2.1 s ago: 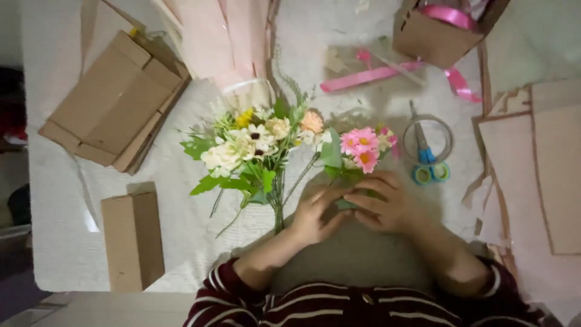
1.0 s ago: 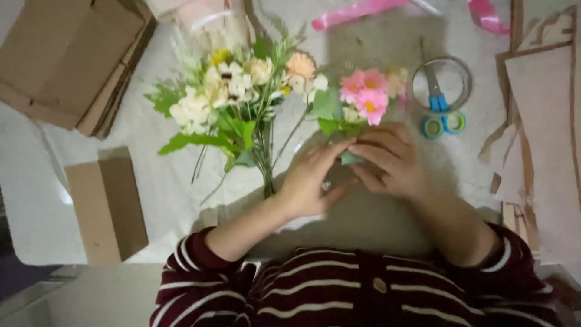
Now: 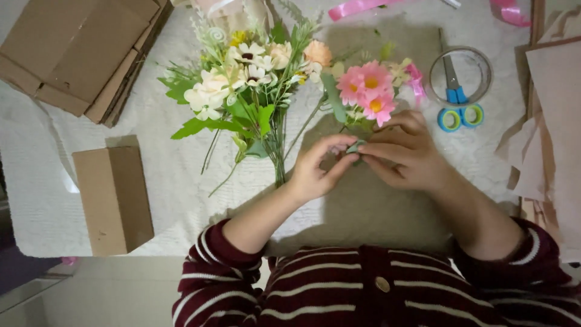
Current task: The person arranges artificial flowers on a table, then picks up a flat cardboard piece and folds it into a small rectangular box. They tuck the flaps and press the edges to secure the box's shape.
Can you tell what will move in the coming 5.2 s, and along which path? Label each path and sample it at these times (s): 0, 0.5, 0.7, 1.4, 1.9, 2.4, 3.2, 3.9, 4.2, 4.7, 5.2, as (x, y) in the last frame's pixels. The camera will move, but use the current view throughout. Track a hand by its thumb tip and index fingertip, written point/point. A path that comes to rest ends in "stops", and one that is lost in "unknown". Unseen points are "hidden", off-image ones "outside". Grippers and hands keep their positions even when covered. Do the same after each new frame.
pink daisy sprig with green leaves: (365, 104) (365, 104) (368, 102) (357, 123) (366, 119) (364, 126) (362, 124) (358, 120) (367, 126) (369, 119) (361, 113)
left hand: (363, 156)/(360, 137) (356, 155)/(350, 142) (360, 157)/(353, 141) (346, 146)/(331, 124) (357, 153)/(352, 142) (361, 159)/(355, 153) (364, 157)/(355, 151) (355, 152)/(348, 144) (365, 156)/(357, 150) (375, 146)/(372, 144) (369, 141)/(367, 134)
right hand: (365, 156)/(359, 149) (362, 153)/(357, 140) (365, 149)/(360, 143) (365, 162)/(359, 153) (436, 172)/(379, 137) (375, 146)/(385, 131) (374, 143)/(372, 138) (361, 160)/(360, 158) (377, 155)/(374, 144) (378, 153)/(387, 117) (378, 143)/(380, 129)

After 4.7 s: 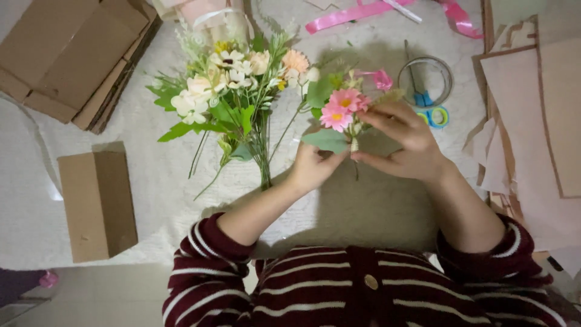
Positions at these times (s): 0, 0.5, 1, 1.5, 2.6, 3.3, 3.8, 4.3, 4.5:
pink daisy sprig with green leaves: (343, 120) (336, 115) (441, 144) (441, 144) (441, 144) (441, 144) hidden hidden hidden
folding brown cardboard box: (62, 50) (62, 50) (62, 50) (285, 67) (361, 140) (384, 109) (370, 116) (358, 128) (383, 116)
left hand: (350, 145)/(348, 144) (345, 142)/(344, 135) (372, 143)/(364, 148) (313, 92)/(305, 36) (358, 145)/(324, 75) (361, 130)/(347, 43) (348, 127)/(330, 85) (328, 73)/(301, 52) (334, 71)/(305, 34)
right hand: (352, 150)/(357, 115) (352, 141)/(353, 128) (432, 179)/(437, 178) (348, 129)/(343, 113) (434, 154)/(420, 80) (389, 135)/(418, 26) (380, 149)/(360, 55) (367, 169)/(348, 82) (393, 112)/(381, 105)

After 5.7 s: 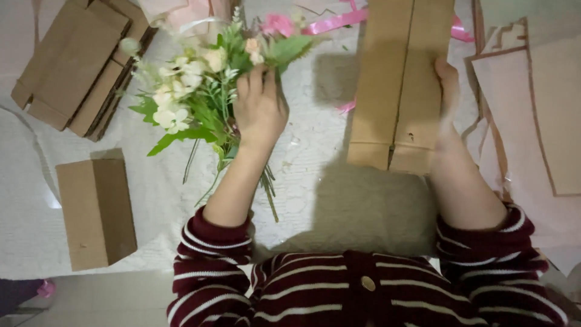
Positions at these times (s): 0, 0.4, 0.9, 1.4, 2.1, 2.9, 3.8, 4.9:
pink daisy sprig with green leaves: (277, 53) (305, 86) stops
folding brown cardboard box: (402, 77) (371, 92) (363, 124) (373, 117) (368, 108) (401, 181) (391, 165) (395, 155)
white and peach artificial flower bouquet: (198, 95) (210, 98) stops
left hand: (273, 94)/(271, 69) (349, 178)/(345, 122) (342, 189)/(346, 139) (344, 120)/(340, 56) (371, 160)/(352, 61) (426, 222)/(424, 164) (375, 141)/(395, 132) (379, 139)/(388, 97)
right hand: (440, 58)/(385, 57) (400, 70)/(375, 67) (401, 84)/(410, 116) (396, 153)/(401, 103) (415, 147)/(371, 57) (408, 144)/(412, 135) (390, 131)/(405, 129) (410, 110)/(403, 108)

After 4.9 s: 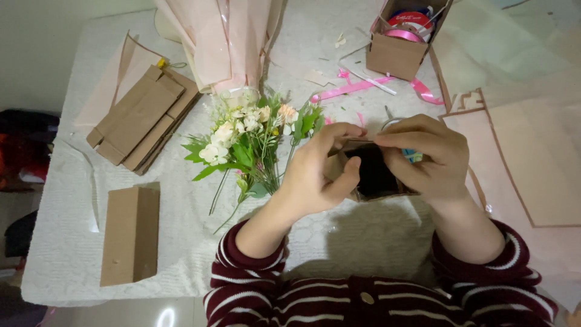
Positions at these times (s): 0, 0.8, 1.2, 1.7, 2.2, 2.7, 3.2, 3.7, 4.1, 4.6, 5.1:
folding brown cardboard box: (374, 173) (357, 159) (369, 167) (372, 169) (375, 169) (367, 162) (363, 162) (360, 160) (358, 159) (358, 159) (361, 179)
left hand: (360, 159)/(363, 129) (333, 137)/(346, 122) (347, 142)/(360, 135) (356, 149)/(366, 136) (355, 153)/(369, 137) (353, 139)/(358, 128) (363, 158)/(354, 121) (362, 183)/(359, 121) (351, 169)/(356, 145) (352, 209)/(359, 159) (353, 206)/(359, 153)
right hand: (385, 144)/(378, 141) (416, 126)/(417, 112) (371, 186)/(372, 181) (373, 184)/(374, 186) (376, 180)/(374, 187) (367, 178)/(369, 183) (404, 168)/(392, 168) (372, 173)/(374, 154) (373, 165)/(375, 140) (389, 166)/(373, 151) (375, 189)/(374, 172)

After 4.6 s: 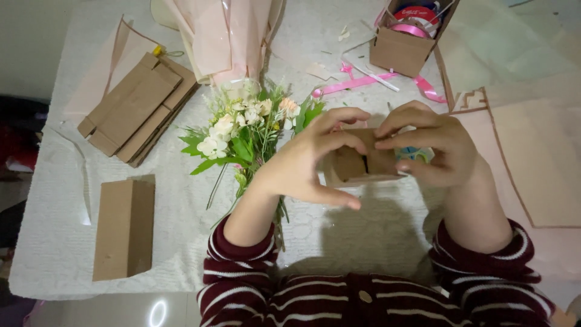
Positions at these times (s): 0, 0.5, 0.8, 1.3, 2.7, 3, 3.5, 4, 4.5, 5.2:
folding brown cardboard box: (365, 156) (367, 177) (367, 160) (372, 160) (358, 179) (363, 187) (381, 141) (368, 149) (373, 145) (372, 141)
left hand: (357, 208)/(366, 156) (359, 205)/(368, 150) (350, 157)/(345, 126) (381, 196)/(352, 153) (354, 213)/(344, 159) (358, 224)/(348, 166) (346, 149)/(339, 132) (360, 147)/(361, 154) (375, 174)/(373, 146) (374, 159)/(368, 139)
right hand: (396, 164)/(380, 148) (381, 187)/(381, 170) (375, 174)/(379, 164) (365, 185)/(357, 126) (368, 220)/(358, 155) (392, 183)/(365, 154) (407, 150)/(420, 142) (393, 155)/(402, 149) (404, 141)/(397, 139) (383, 149)/(380, 145)

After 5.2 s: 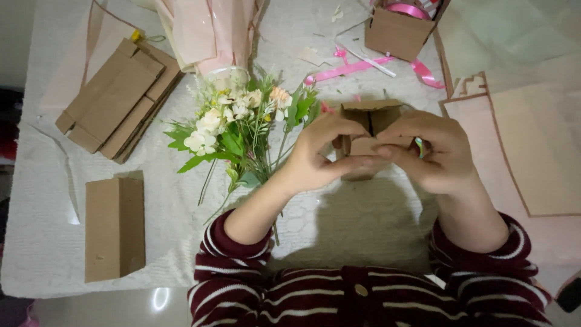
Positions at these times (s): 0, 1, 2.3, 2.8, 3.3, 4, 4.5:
folding brown cardboard box: (369, 138) (369, 137) (371, 139) (368, 142) (363, 142) (334, 176) (409, 94)
left hand: (371, 158)/(365, 137) (372, 154)/(368, 129) (369, 148)/(371, 140) (356, 148)/(355, 158) (339, 137)/(337, 159) (294, 132)/(310, 152) (311, 133)/(323, 132)
right hand: (380, 146)/(377, 142) (377, 142)/(378, 133) (375, 151)/(378, 139) (369, 160)/(372, 146) (370, 164)/(380, 135) (392, 200)/(380, 98) (416, 103)/(380, 60)

